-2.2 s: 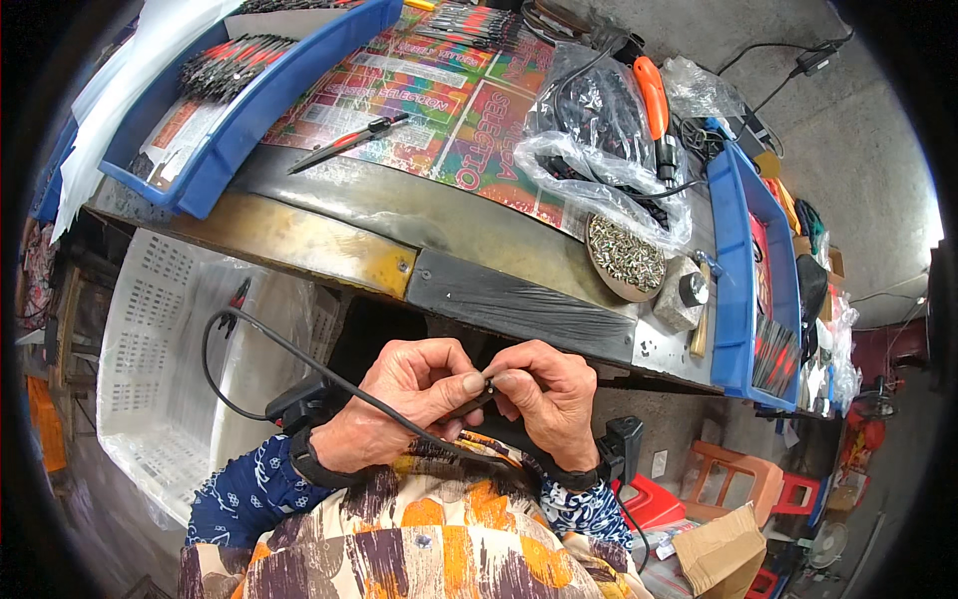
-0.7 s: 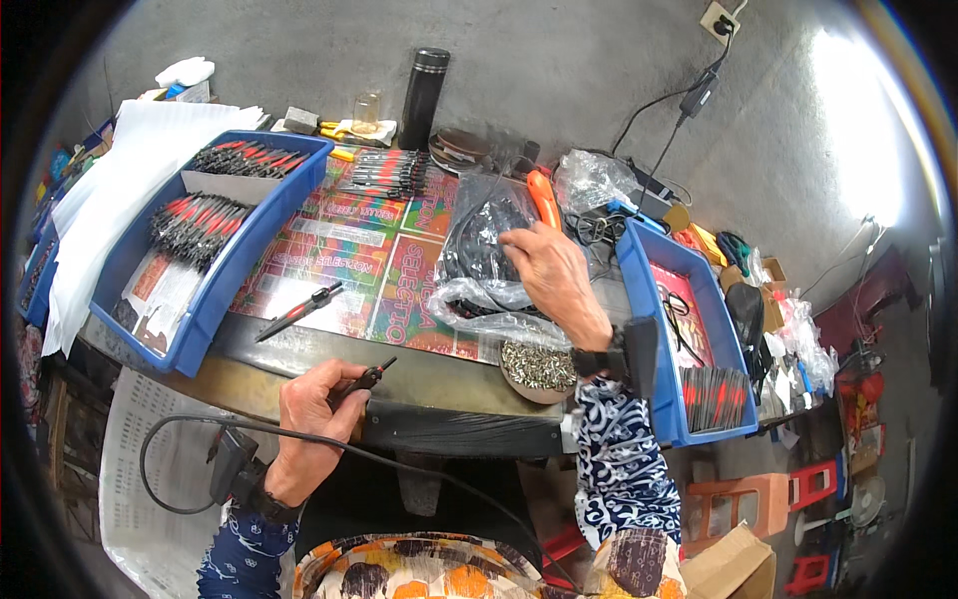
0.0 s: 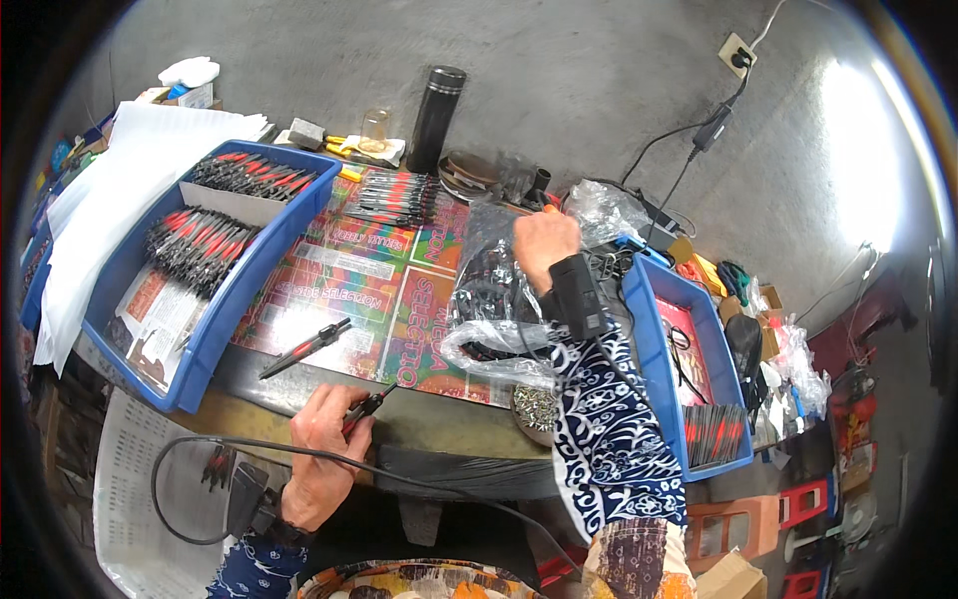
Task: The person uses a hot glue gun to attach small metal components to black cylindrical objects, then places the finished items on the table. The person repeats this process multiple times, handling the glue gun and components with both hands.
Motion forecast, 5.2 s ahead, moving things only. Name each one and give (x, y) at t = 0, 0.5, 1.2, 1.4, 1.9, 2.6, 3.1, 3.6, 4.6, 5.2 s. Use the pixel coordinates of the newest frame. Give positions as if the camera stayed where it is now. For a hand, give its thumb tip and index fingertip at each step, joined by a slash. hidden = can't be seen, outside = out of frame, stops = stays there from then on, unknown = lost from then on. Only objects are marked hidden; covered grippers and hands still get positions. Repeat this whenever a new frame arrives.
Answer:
orange and black electric tool: (551, 211) (574, 242) (587, 253) (600, 247) (718, 287) (648, 456) (603, 484) (592, 486) (590, 491) (614, 516)
black and red drawing compass: (359, 413) (366, 416) (368, 415) (375, 411) (413, 442) (367, 425) stops
left hand: (366, 418)/(362, 395) (372, 423)/(369, 399) (373, 426)/(371, 407) (372, 423)/(372, 407) (397, 450)/(403, 431) (491, 531)/(473, 494) (496, 540)/(477, 515) (491, 542)/(475, 515) (491, 544)/(476, 519) (494, 559)/(484, 532)
right hand: (524, 235)/(531, 239) (572, 245)/(579, 249) (577, 256)/(596, 250) (592, 238)/(613, 237) (751, 258)/(743, 248) (726, 448)/(666, 407) (671, 473)/(620, 438) (662, 476)/(610, 441) (655, 486)/(606, 445) (633, 557)/(598, 525)

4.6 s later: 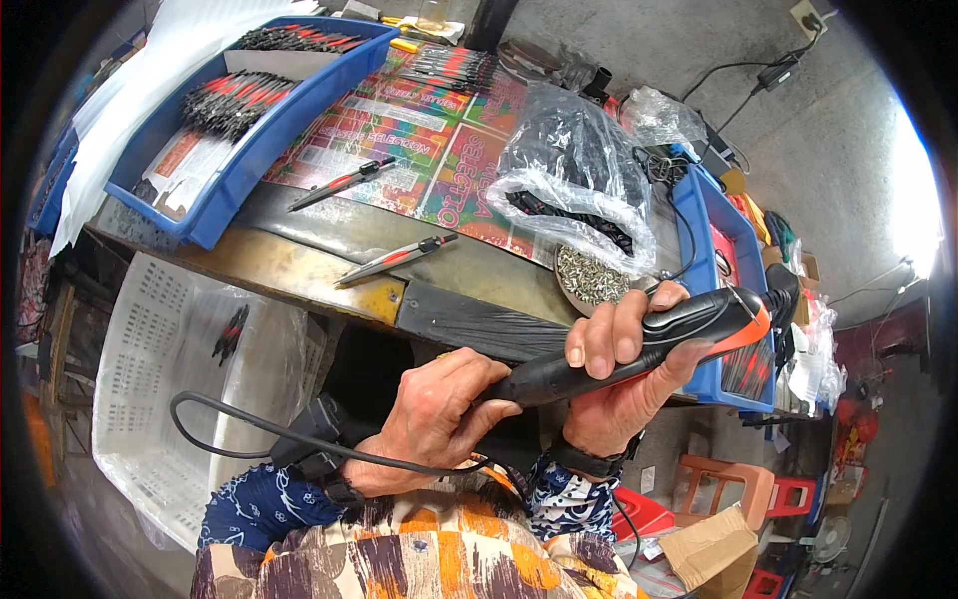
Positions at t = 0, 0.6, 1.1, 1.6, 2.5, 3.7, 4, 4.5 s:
orange and black electric tool: (641, 347) (670, 377) (669, 377) (678, 361) (683, 350) (617, 343) (607, 340) (600, 336)
black and red drawing compass: (397, 259) (397, 259) (397, 259) (421, 247) (411, 273) (435, 348) stops
left hand: (514, 411)/(503, 377) (515, 430)/(510, 392) (514, 424)/(510, 384) (418, 285)/(421, 252) (415, 290)/(410, 263) (439, 356)/(436, 355) stops
right hand: (715, 349)/(664, 294) (689, 429)/(654, 379) (692, 408)/(655, 354) (676, 394)/(661, 328) (644, 382)/(646, 301) (540, 392)/(557, 284) (575, 383)/(556, 283) (537, 381)/(548, 283)

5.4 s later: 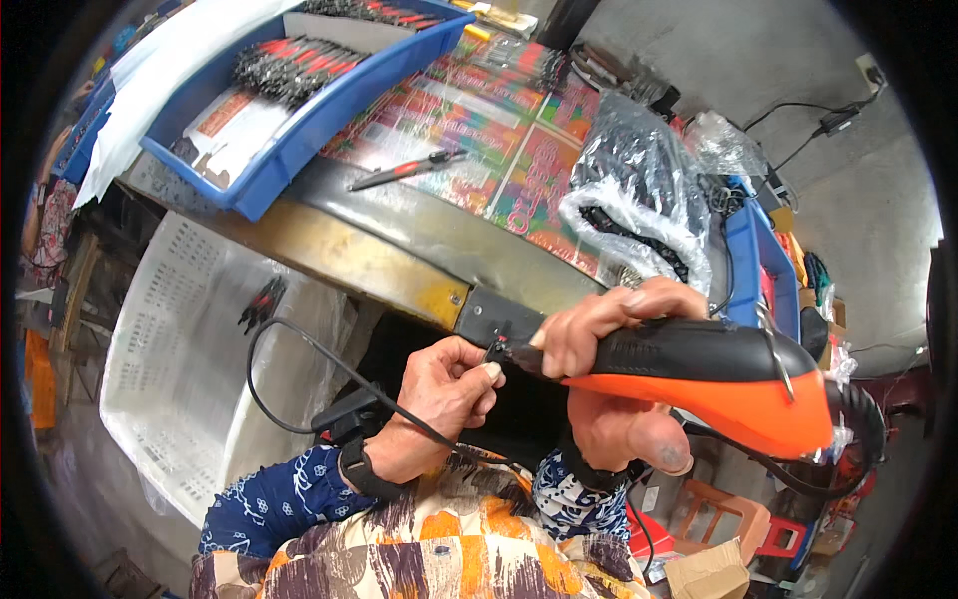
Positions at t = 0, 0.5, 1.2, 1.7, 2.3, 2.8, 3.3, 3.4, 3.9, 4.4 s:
orange and black electric tool: (689, 371) (674, 338) (684, 346) (696, 403) (694, 379) (691, 372) (689, 384) (691, 391) (679, 385) (678, 372)
right hand: (685, 482)/(631, 287) (738, 426)/(602, 250) (752, 372)/(661, 262) (588, 468)/(626, 347) (588, 365)/(607, 312) (584, 349)/(605, 303) (590, 398)/(601, 304) (592, 416)/(599, 306) (613, 403)/(605, 303) (554, 386)/(577, 301)

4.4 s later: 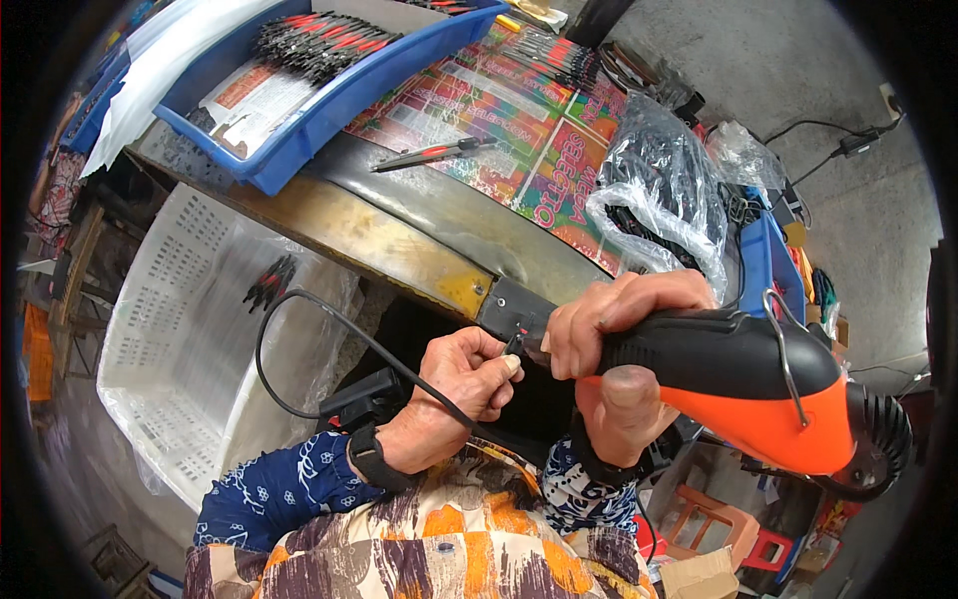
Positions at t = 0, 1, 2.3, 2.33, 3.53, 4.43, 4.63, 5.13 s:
orange and black electric tool: (716, 377) (705, 354) (765, 385) (766, 384) (759, 356) (775, 431) (765, 437) (731, 409)
black and red drawing compass: (513, 346) (512, 345) (453, 170) (454, 169) hidden (425, 173) stops
black and red drawing compass: hidden hidden hidden hidden hidden (504, 296) (496, 335) (512, 340)
left hand: (522, 364)/(512, 359) (523, 358)/(510, 358) (443, 165)/(452, 158) (445, 164)/(454, 154) (543, 77)/(546, 74) (510, 318)/(506, 299) (494, 353)/(497, 341) (513, 353)/(508, 361)
right hand: (602, 384)/(617, 300) (593, 363)/(598, 280) (724, 391)/(721, 324) (730, 392)/(720, 326) (760, 368)/(724, 325) (702, 463)/(749, 364) (688, 477)/(740, 364) (655, 438)/(692, 334)

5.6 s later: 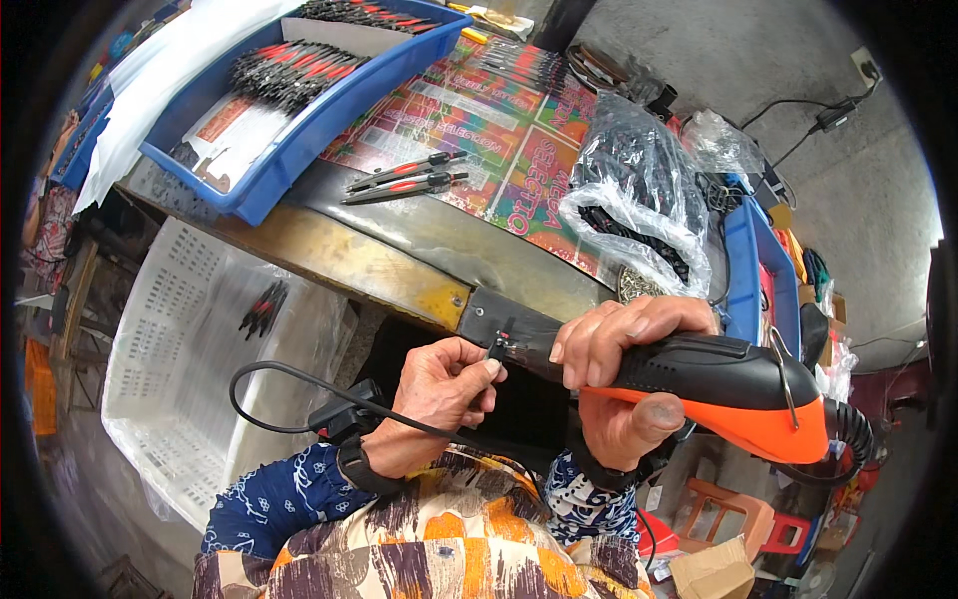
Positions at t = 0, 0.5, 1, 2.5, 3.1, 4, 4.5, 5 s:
orange and black electric tool: (696, 385) (695, 381) (670, 336) (691, 387) (677, 378) (693, 381) (682, 371) (677, 369)
right hand: (684, 428)/(642, 315) (662, 441)/(620, 316) (637, 352)/(613, 281) (609, 432)/(649, 331) (633, 415)/(608, 317) (657, 433)/(612, 304) (651, 412)/(606, 295) (644, 416)/(600, 293)

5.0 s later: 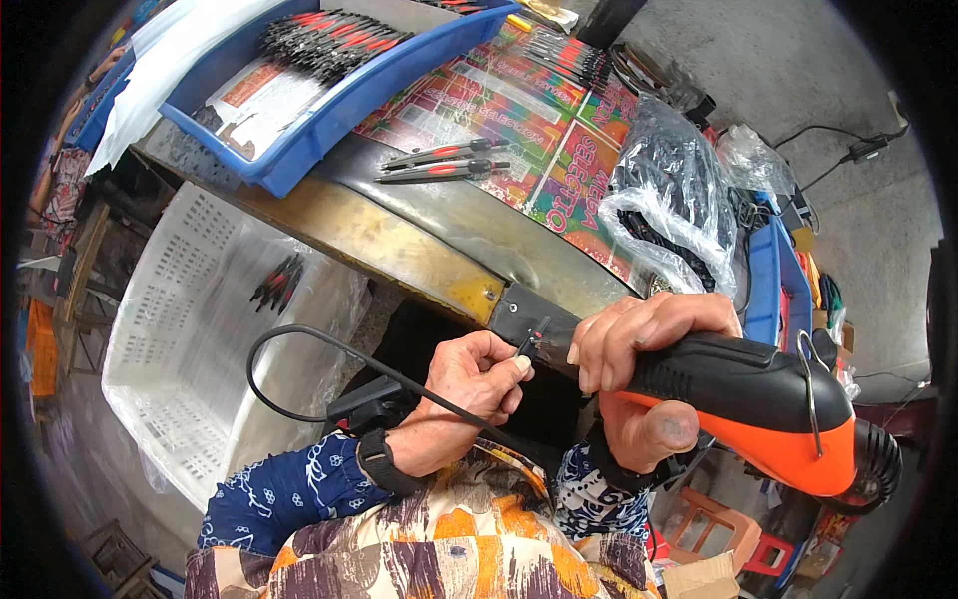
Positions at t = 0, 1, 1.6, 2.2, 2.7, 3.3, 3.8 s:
orange and black electric tool: (726, 397) (714, 357) (714, 384) (757, 427) (751, 404) (774, 388) (768, 357)
black and red drawing compass: (527, 347) (525, 348) (525, 338) (448, 192) (471, 182) (442, 190) (442, 190)
left hand: (527, 361)/(522, 367) (530, 358)/(519, 368) (528, 356)/(517, 366) (450, 212)/(454, 185) (466, 183)/(479, 162) (535, 74)/(540, 69) (566, 75)/(573, 68)
right hand: (700, 443)/(653, 309) (596, 390)/(609, 276) (635, 410)/(626, 293) (688, 444)/(721, 344) (698, 419)/(715, 342) (777, 412)/(730, 341) (774, 382)/(734, 328)

